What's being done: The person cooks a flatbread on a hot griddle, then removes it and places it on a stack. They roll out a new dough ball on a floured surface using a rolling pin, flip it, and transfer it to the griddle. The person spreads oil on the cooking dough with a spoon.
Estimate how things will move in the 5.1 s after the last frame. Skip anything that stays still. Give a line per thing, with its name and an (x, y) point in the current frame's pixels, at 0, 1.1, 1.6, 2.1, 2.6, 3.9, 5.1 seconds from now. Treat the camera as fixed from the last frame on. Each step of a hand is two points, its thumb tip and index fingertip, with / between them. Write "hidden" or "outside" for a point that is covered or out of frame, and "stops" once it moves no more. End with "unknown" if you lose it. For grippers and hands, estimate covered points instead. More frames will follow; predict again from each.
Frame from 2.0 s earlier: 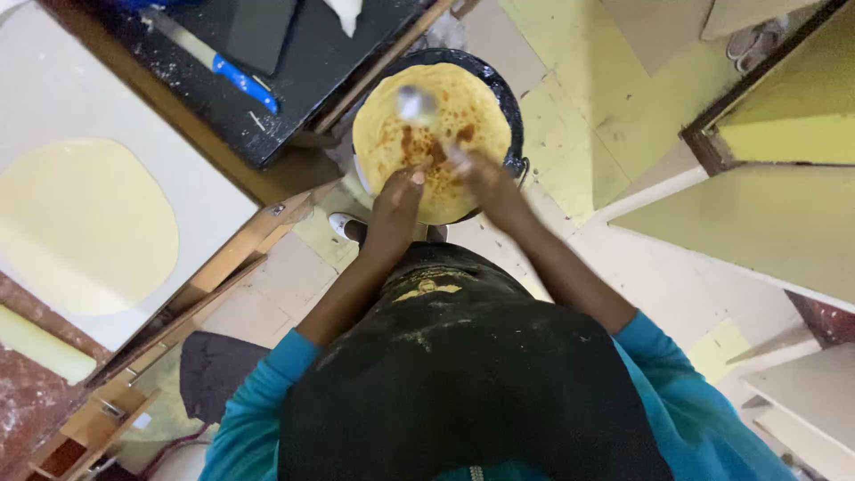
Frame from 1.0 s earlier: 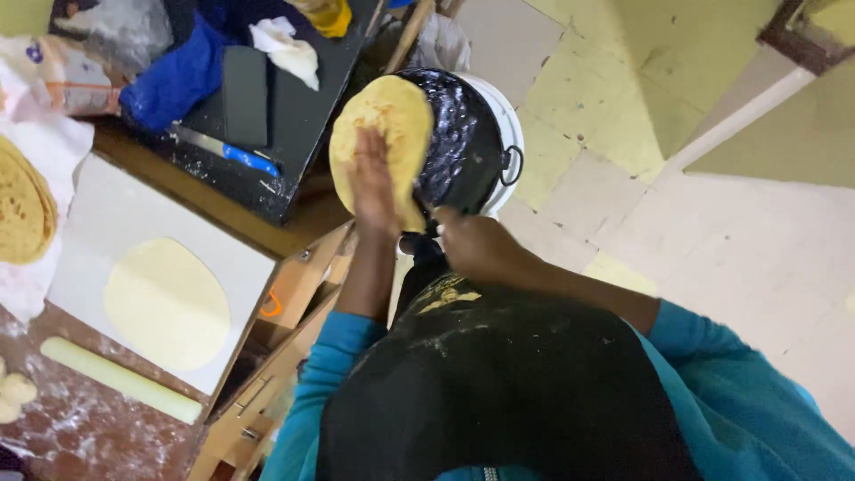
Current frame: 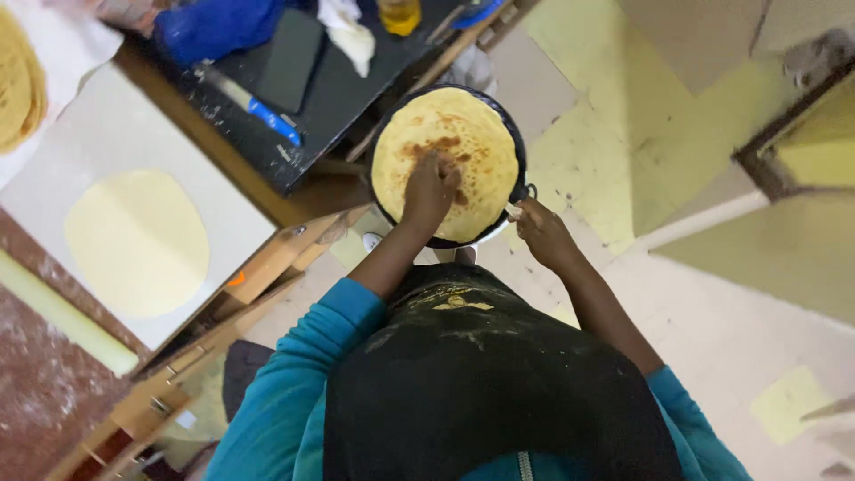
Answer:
browned cooked flatbread: (445, 163) outside outside stops
metal spoon: (512, 210) hidden (11, 80) (26, 82) stops
pale yellow rolling pin: (60, 311) (60, 311) (60, 311) (55, 295) (151, 245) (115, 202) (471, 188)
large flat raw dough round: (138, 243) (138, 243) (138, 243) (138, 243) (160, 228) (110, 198) (482, 167)
left hand: (453, 167)/(444, 160) outside outside (77, 287)/(45, 294) (148, 309)/(150, 308) (78, 305)/(89, 286) (200, 256)/(222, 241)
right hand: (515, 211)/(509, 209) outside (77, 70)/(92, 82) (151, 251)/(155, 243) (221, 278)/(221, 246) (152, 179)/(173, 191) (473, 244)/(486, 240)

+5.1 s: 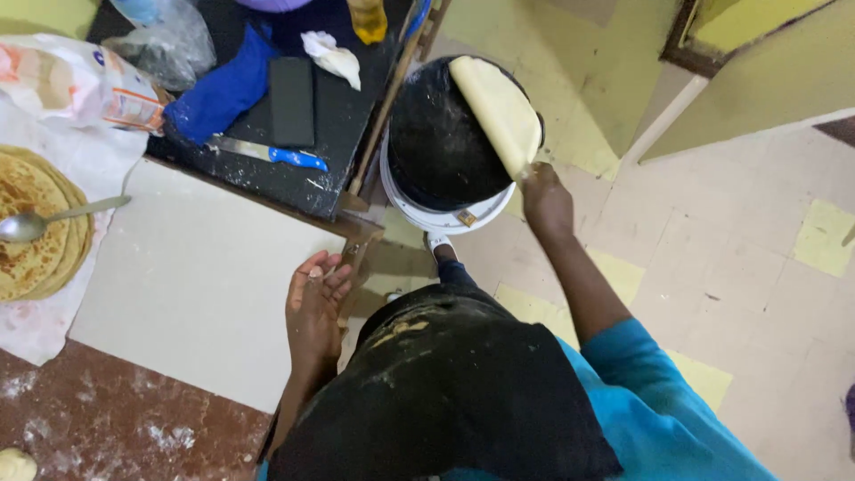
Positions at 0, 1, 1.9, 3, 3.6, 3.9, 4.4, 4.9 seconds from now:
pale yellow rolling pin: (502, 130) (316, 254) (318, 254) (252, 288) (115, 318) (86, 308) stops
large flat raw dough round: (498, 115) (474, 125) (466, 120) (435, 141) stops
piece of raw dough: outside outside outside outside (27, 454) (37, 440) (74, 467) (116, 452)
left hand: (314, 274)/(323, 258) (314, 240)/(322, 242) (315, 242)/(326, 244) (237, 286)/(245, 277) (36, 458)/(31, 479) (44, 413)/(10, 445) (53, 475)/(63, 447) outside/(103, 449)
right hand: (526, 177)/(533, 171) (425, 137)/(438, 90) (436, 132)/(469, 92) (339, 293)/(312, 268) (187, 310)/(161, 287) (123, 261)/(93, 241) (164, 40)/(169, 38) (95, 32)/(97, 40)

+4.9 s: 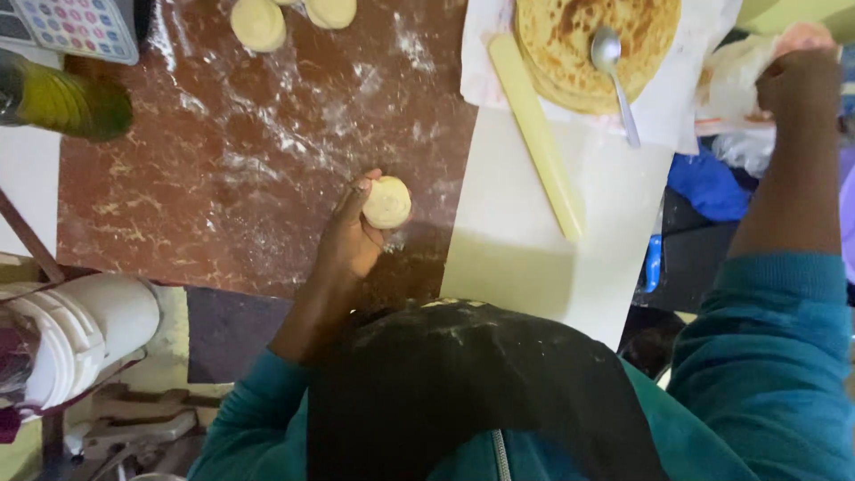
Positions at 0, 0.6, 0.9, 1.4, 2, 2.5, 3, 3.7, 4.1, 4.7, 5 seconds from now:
pale yellow rolling pin: (536, 138) (536, 138) (536, 138) (536, 138) (469, 235) (482, 231) (496, 210) (575, 212) (631, 208) stops
piece of raw dough: (386, 202) (435, 222) (460, 226) (471, 219) (472, 211) (472, 211) (472, 211) (472, 214) (426, 224) (349, 246) (372, 178)
left hand: (361, 186)/(375, 176) (423, 226)/(415, 187) (414, 238)/(399, 196) (423, 252)/(417, 224) (438, 264)/(432, 202) (442, 196)/(430, 149) (467, 143)/(445, 86) (469, 216)/(459, 195) (423, 227)/(425, 218) (344, 237)/(345, 222) (384, 175)/(371, 159)
right hand: (775, 75)/(768, 79) (484, 228)/(487, 203) (447, 252)/(467, 212) (475, 237)/(484, 207) (524, 264)/(517, 251) (516, 252)/(536, 218) (529, 216)/(576, 183) (563, 261)/(592, 247) unknown

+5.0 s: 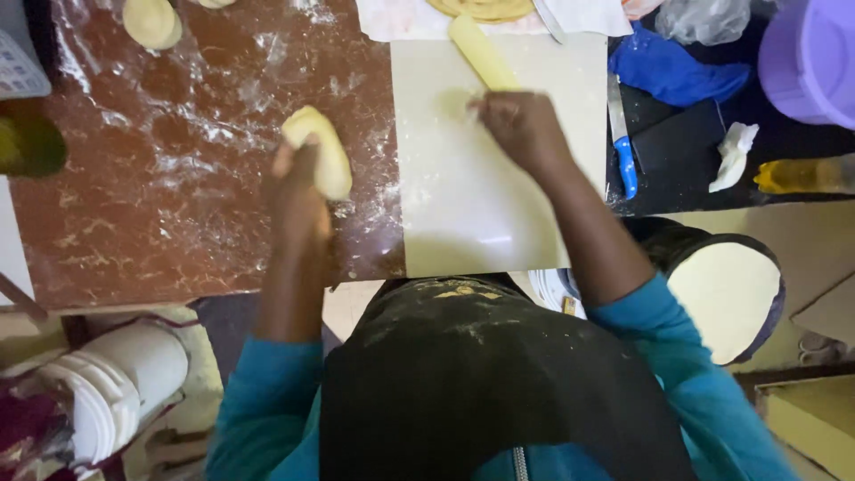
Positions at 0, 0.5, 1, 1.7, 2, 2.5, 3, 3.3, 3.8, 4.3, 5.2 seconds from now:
pale yellow rolling pin: (497, 73) (497, 106) (392, 212) (409, 103) (402, 117) (385, 223) (426, 220) (448, 222) (453, 212) (542, 164) (492, 117)
piece of raw dough: (319, 152) (433, 177) (418, 172) (418, 172) (418, 172) (418, 172) (429, 161) (460, 156) (429, 189) (456, 170) (464, 156)
left hand: (313, 134)/(303, 126) (439, 211)/(447, 188) (372, 207)/(345, 161) (386, 51)/(352, 4) (385, 117)/(358, 67) (368, 246)/(351, 209) (411, 217)/(420, 200) (413, 235)/(406, 191) (447, 252)/(413, 179) (476, 246)/(473, 176) (463, 102)/(450, 42)
right hand: (482, 110)/(480, 122) (529, 162)/(554, 131) (453, 229)/(456, 197) (481, 95)/(518, 53) (468, 160)/(495, 119) (456, 252)/(468, 225) (462, 261)/(484, 245) (491, 241)/(492, 232) (493, 241)/(514, 219) (551, 231)/(582, 209) (517, 177)/(566, 144)

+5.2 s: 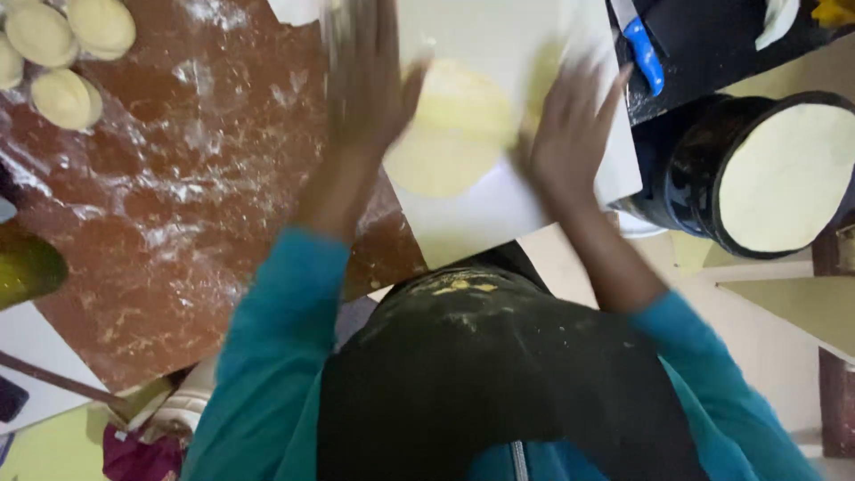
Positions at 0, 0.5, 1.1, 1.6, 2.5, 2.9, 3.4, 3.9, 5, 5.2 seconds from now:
pale yellow rolling pin: (454, 118) (469, 78) (482, 174) (552, 178) (528, 145) (441, 218) (451, 131) (448, 95) (435, 192) (434, 213)
piece of raw dough: (444, 130) (444, 130) (444, 130) (544, 119) (435, 163) stops
left hand: (425, 73)/(384, 10) (434, 8)/outside (418, 175)/(400, 153) (420, 232)/(370, 186) (405, 204)/(400, 157) (414, 238)/(388, 199) (410, 136)/(363, 82) (406, 58)/(339, 8) (400, 216)/(375, 178) (395, 214)/(372, 180)
right hand: (512, 137)/(559, 79) (537, 40)/outside (494, 256)/(510, 227) (574, 240)/(551, 234) (573, 183)/(592, 150) (492, 234)/(498, 204) (505, 142)/(540, 92) (507, 87)/(542, 39) (487, 213)/(498, 168) (483, 233)/(495, 204)

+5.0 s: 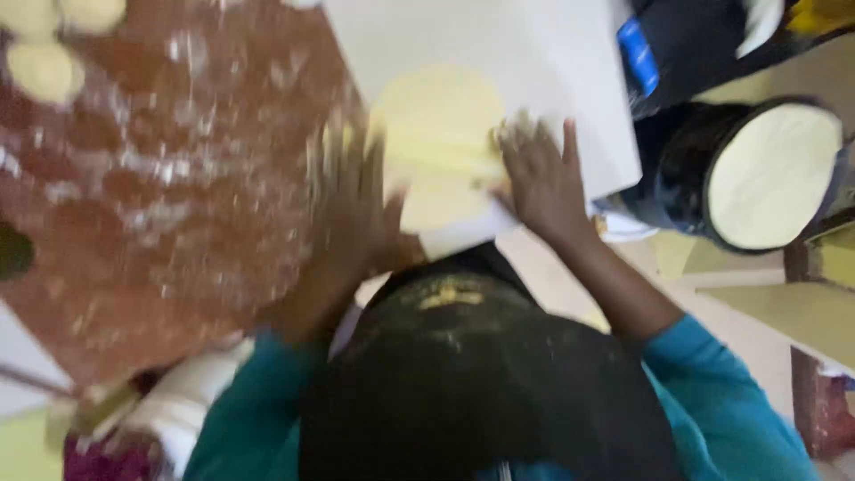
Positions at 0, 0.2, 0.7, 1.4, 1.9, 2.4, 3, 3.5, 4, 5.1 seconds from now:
pale yellow rolling pin: (438, 155) (436, 178) (445, 207) (469, 167) (471, 198) (573, 91) (486, 110) (492, 95) (495, 76) (453, 181)
piece of raw dough: (438, 147) (438, 147) (438, 147) (454, 129) (419, 166) (451, 127) (454, 121) (460, 126) stops
left hand: (403, 176)/(379, 133) (397, 176)/(372, 140) (408, 219)/(373, 170) (452, 218)/(453, 191) (396, 131)/(393, 104) (543, 176)/(516, 93) (474, 241)/(489, 180) (466, 65)/outside unknown
right hand: (489, 182)/(502, 134) (486, 202)/(499, 171) (487, 211)/(518, 162) (491, 247)/(499, 232) (507, 246)/(507, 226) (579, 178)/(616, 150) (534, 171)/(555, 142) (546, 119)/(592, 70) (560, 53)/(616, 3) (479, 265)/(502, 239)

